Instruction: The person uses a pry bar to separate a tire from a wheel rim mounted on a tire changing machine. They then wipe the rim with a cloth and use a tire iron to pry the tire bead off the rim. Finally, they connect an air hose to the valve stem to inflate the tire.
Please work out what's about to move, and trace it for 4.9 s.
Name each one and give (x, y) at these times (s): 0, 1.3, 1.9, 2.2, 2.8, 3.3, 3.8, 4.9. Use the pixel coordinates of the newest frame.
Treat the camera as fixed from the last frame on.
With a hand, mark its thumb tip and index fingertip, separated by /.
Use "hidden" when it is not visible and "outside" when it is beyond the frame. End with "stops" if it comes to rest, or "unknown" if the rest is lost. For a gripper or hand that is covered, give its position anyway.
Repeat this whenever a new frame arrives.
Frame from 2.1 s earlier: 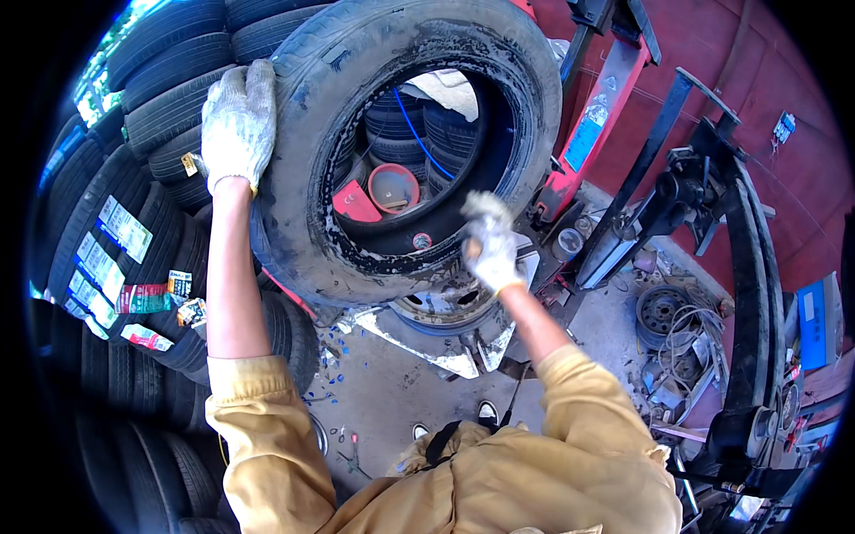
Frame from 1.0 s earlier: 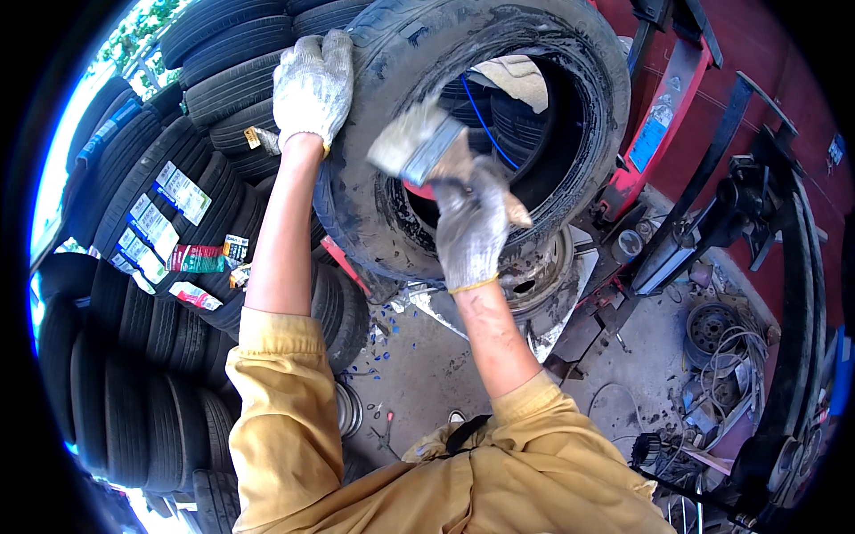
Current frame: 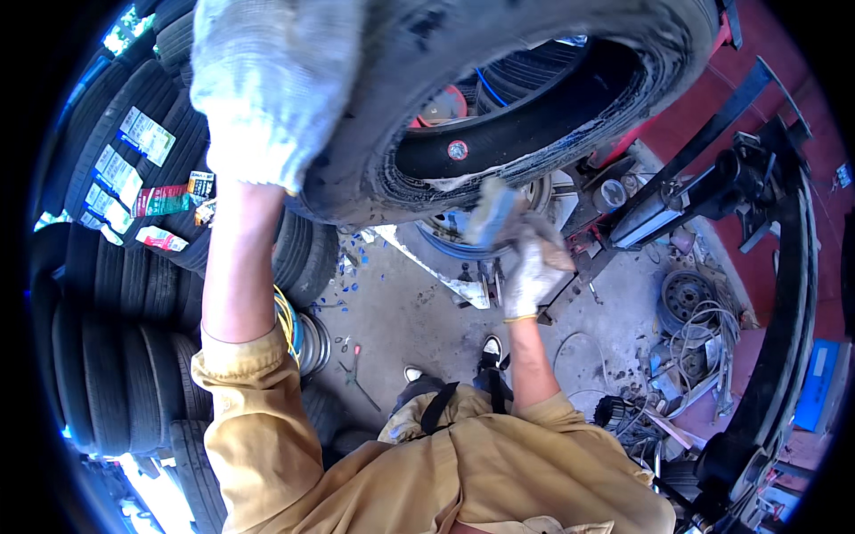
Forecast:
dusty black tire: (494, 87) (472, 277) (484, 183) (486, 166) (455, 150) (459, 161) (471, 154) (487, 156)
wooden-handled paint brush: (508, 220) hidden (524, 342) (523, 331) (536, 236) (539, 227) (556, 233) (574, 217)
left hand: (284, 13)/outside (357, 339)/(376, 331) (358, 182)/(344, 184) (401, 147)/(367, 127) (422, 126)/(417, 109) (429, 123)/(424, 104) (425, 120)/(421, 104) (462, 94)/(465, 89)
right hand: (526, 230)/(530, 221) (549, 401)/(557, 390) (550, 310)/(553, 301) (556, 305)/(558, 296) (527, 218)/(528, 205) (524, 213)/(533, 202) (544, 195)/(554, 197) (558, 171)/(567, 178)

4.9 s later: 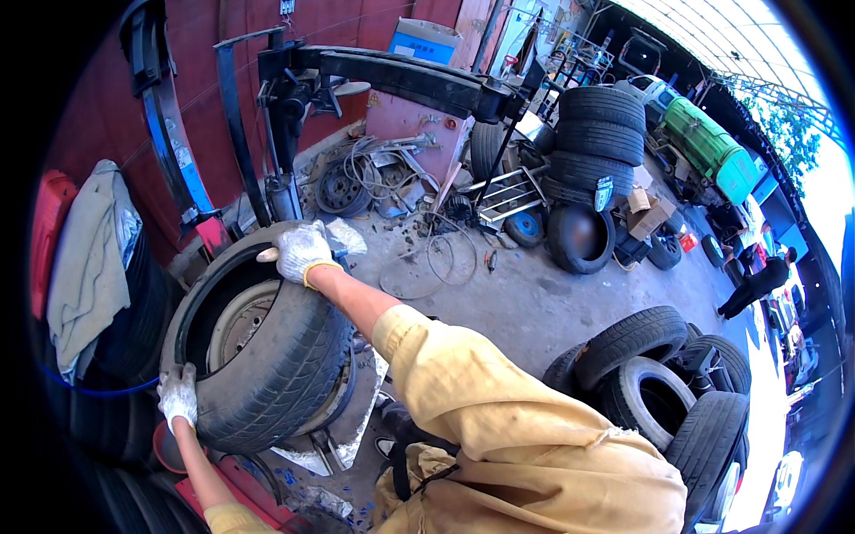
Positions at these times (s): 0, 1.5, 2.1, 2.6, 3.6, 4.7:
dusty black tire: (256, 336) (255, 351) (255, 347) (252, 345) (264, 368) (283, 322)
wooden-handled paint brush: (318, 243) (322, 245) (322, 244) (324, 244) (360, 302) (345, 261)
left hand: (188, 366)/(179, 369) (197, 369)/(187, 369) (200, 372)/(188, 369) (200, 375)/(200, 367) (266, 418)/(258, 421) (322, 340)/(314, 335)
right hand: (278, 256)/(282, 251) (275, 249)/(286, 243) (274, 253)/(288, 248) (277, 257)/(285, 250) (320, 330)/(326, 317) (324, 287)/(322, 282)

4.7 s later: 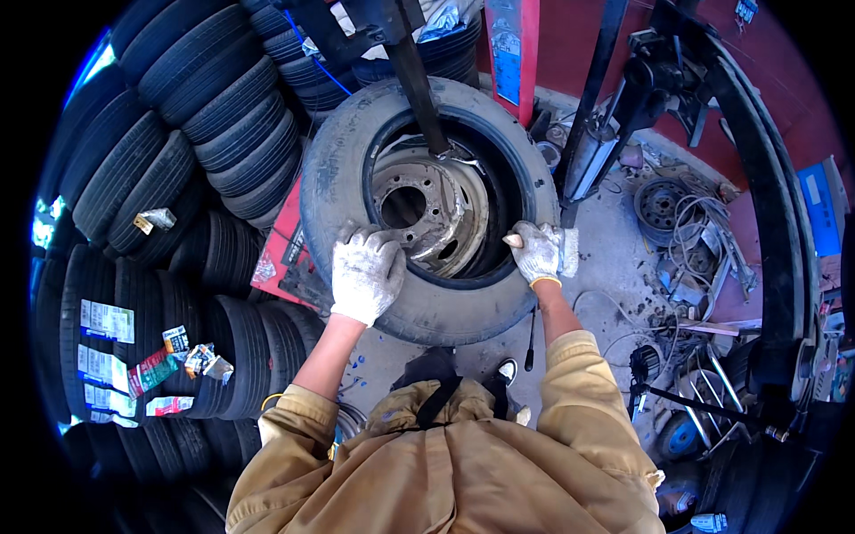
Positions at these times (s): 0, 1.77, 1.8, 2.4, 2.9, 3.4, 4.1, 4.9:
wooden-handled paint brush: (549, 248) (502, 297) (502, 298) (465, 307) (548, 300) (512, 319) (547, 295) (545, 271)
left hand: (400, 258)/(398, 249) (333, 222)/(337, 216) (332, 222)/(337, 216) (328, 193)/(330, 187) (336, 175)/(339, 168) (347, 155)/(355, 146) (369, 136)/(368, 130) (396, 118)/(394, 116)
right hand: (510, 237)/(517, 232) (460, 282)/(466, 273) (458, 283)/(464, 274) (418, 306)/(421, 294) (497, 294)/(513, 286) (459, 305)/(472, 304) (503, 275)/(517, 276) (509, 252)/(522, 253)

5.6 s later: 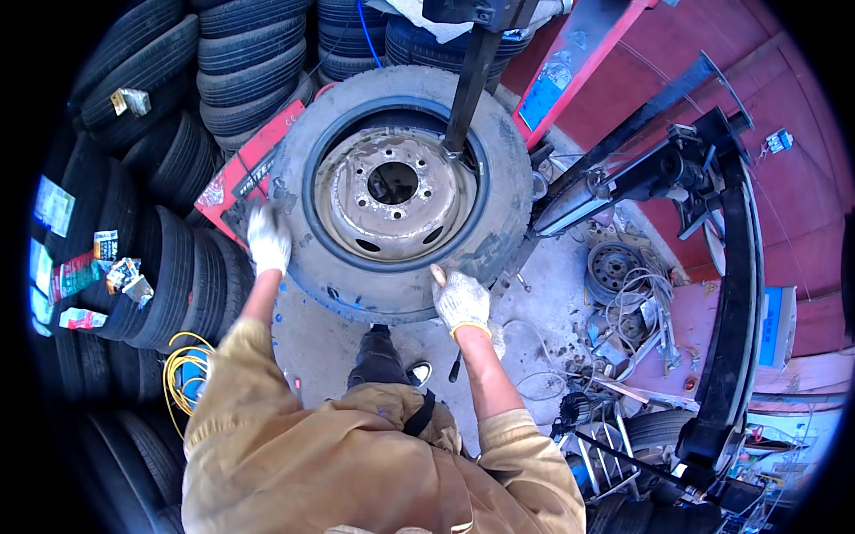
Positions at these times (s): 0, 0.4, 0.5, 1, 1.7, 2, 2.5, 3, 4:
dusty black tire: (398, 194) (404, 197) (404, 199) (397, 204) (390, 213) (368, 228) (361, 233) (384, 224) (366, 191)
wooden-handled paint brush: (466, 307) (440, 298) (431, 295) (455, 313) (548, 237) (549, 192) (539, 185) (564, 173) (368, 135)
left hand: (277, 216)/(275, 211) (302, 331)/(302, 328) (298, 300)/(296, 295) (314, 248)/(290, 240) (268, 250)/(266, 250) (242, 270)/(240, 267) (237, 262)/(247, 262) (256, 264)/(256, 265) (285, 197)/(272, 193)
right hand: (433, 271)/(443, 284) (415, 282)/(425, 286) (408, 281)/(421, 289) (429, 290)/(443, 297) (577, 236)/(563, 239) (566, 196)/(558, 197) (548, 185)/(546, 188) (581, 191)/(573, 186) (370, 114)/(378, 123)

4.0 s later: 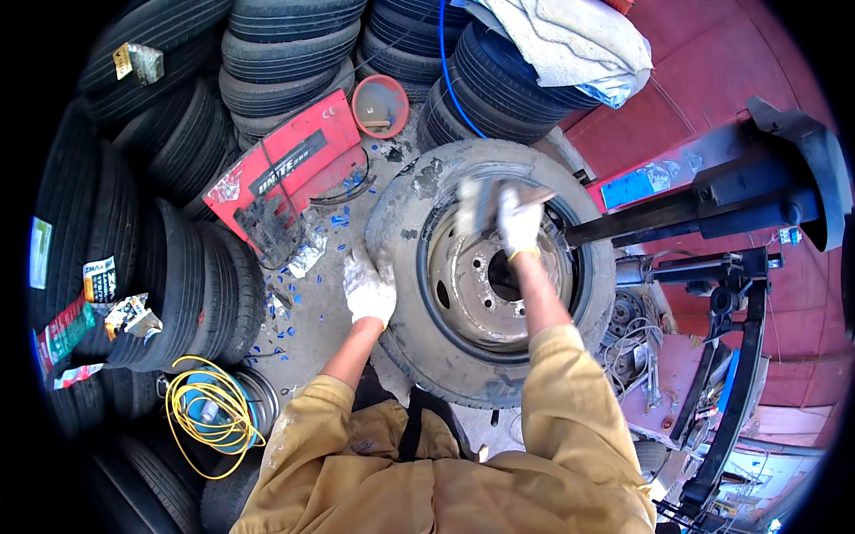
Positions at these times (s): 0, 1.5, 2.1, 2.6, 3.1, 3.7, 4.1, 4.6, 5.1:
wooden-handled paint brush: (496, 204) (543, 337) (555, 334) (594, 275) (590, 315) (566, 251) (500, 176) (566, 278) (610, 250)
left hand: (382, 254)/(357, 239) (379, 247)/(355, 236) (374, 254)/(353, 245) (379, 243)/(355, 234) (385, 243)/(361, 232) (380, 252)/(354, 238) (371, 251)/(347, 238) (359, 252)/(349, 243) (360, 319)/(381, 317)
right hand: (508, 184)/(506, 190) (538, 317)/(540, 307) (571, 302)/(597, 297) (587, 288)/(586, 271) (595, 297)/(595, 302) (557, 248)/(565, 230) (493, 176)/(498, 164) (558, 295)/(567, 283) (613, 246)/(610, 238)

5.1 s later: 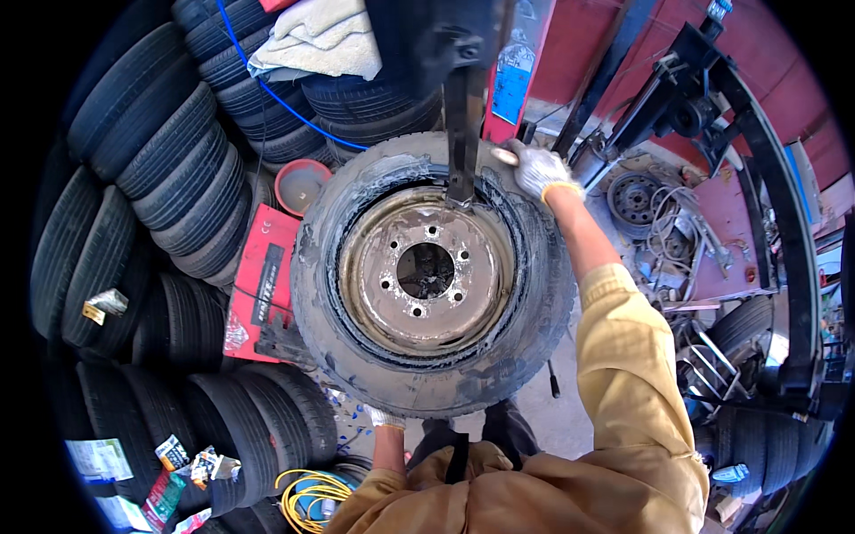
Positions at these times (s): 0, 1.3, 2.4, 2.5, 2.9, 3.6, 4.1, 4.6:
dusty black tire: (434, 274) (428, 279) (437, 275) (437, 275) (416, 287) (415, 292) (438, 279) (432, 292)
wooden-handled paint brush: (532, 164) (506, 278) (615, 298) (635, 264) (561, 209) (547, 174) stops
left hand: (364, 377)/(386, 363) (326, 331)/(299, 328) (325, 326)/(301, 320) (319, 329)/(297, 324) (303, 336)/(284, 339) (302, 341)/(284, 345) (318, 333)/(296, 335) (333, 318)/(303, 314)
right hand: (525, 160)/(521, 153) (481, 281)/(489, 281) (643, 279)/(630, 262) (668, 247)/(651, 233) (580, 210)/(564, 208) (539, 210)/(531, 214) (590, 276)/(584, 272) (546, 261)/(585, 252)

